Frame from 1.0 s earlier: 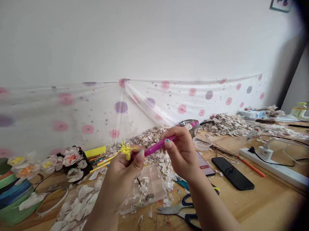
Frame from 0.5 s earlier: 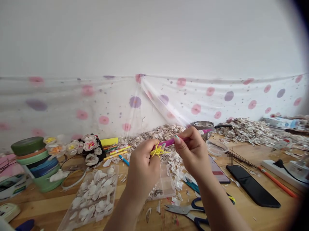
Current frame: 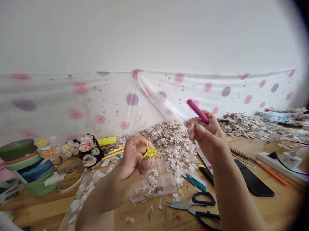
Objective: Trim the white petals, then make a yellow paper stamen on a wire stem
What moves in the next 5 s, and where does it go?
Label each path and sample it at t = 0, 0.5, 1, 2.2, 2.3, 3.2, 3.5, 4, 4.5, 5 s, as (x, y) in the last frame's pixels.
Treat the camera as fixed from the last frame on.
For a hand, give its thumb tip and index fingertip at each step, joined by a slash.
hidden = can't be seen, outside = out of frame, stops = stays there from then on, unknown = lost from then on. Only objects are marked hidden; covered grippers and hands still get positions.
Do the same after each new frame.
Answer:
magenta marker pen: (199, 112) (234, 147) (248, 179) (241, 186) (239, 188) (217, 191) (214, 189) (225, 186) (237, 190) (240, 191)
yellow paper stamen on wire stem: (150, 152) (163, 158) (165, 155) (165, 154) (164, 154) (162, 153) (163, 153) (163, 153) (166, 153) (167, 154)
left hand: (149, 157)/(152, 147) (157, 161)/(172, 161) (162, 154)/(172, 163) (161, 154)/(167, 168) (162, 155)/(169, 164) (158, 154)/(162, 169) (159, 154)/(164, 168) (159, 155)/(170, 153) (165, 154)/(174, 157) (169, 155)/(174, 163)
right hand: (195, 125)/(200, 115) (249, 128)/(195, 130) (197, 157)/(205, 164) (187, 164)/(194, 165) (187, 165)/(194, 163) (185, 169)/(189, 172) (181, 167)/(185, 170) (191, 164)/(194, 163) (188, 167)/(191, 164) (186, 166)/(187, 162)

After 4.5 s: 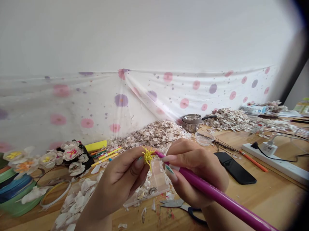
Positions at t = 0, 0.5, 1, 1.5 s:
left hand: (146, 159)/(157, 160) (150, 159)/(158, 166) (150, 159)/(160, 159) (149, 157)/(159, 155)

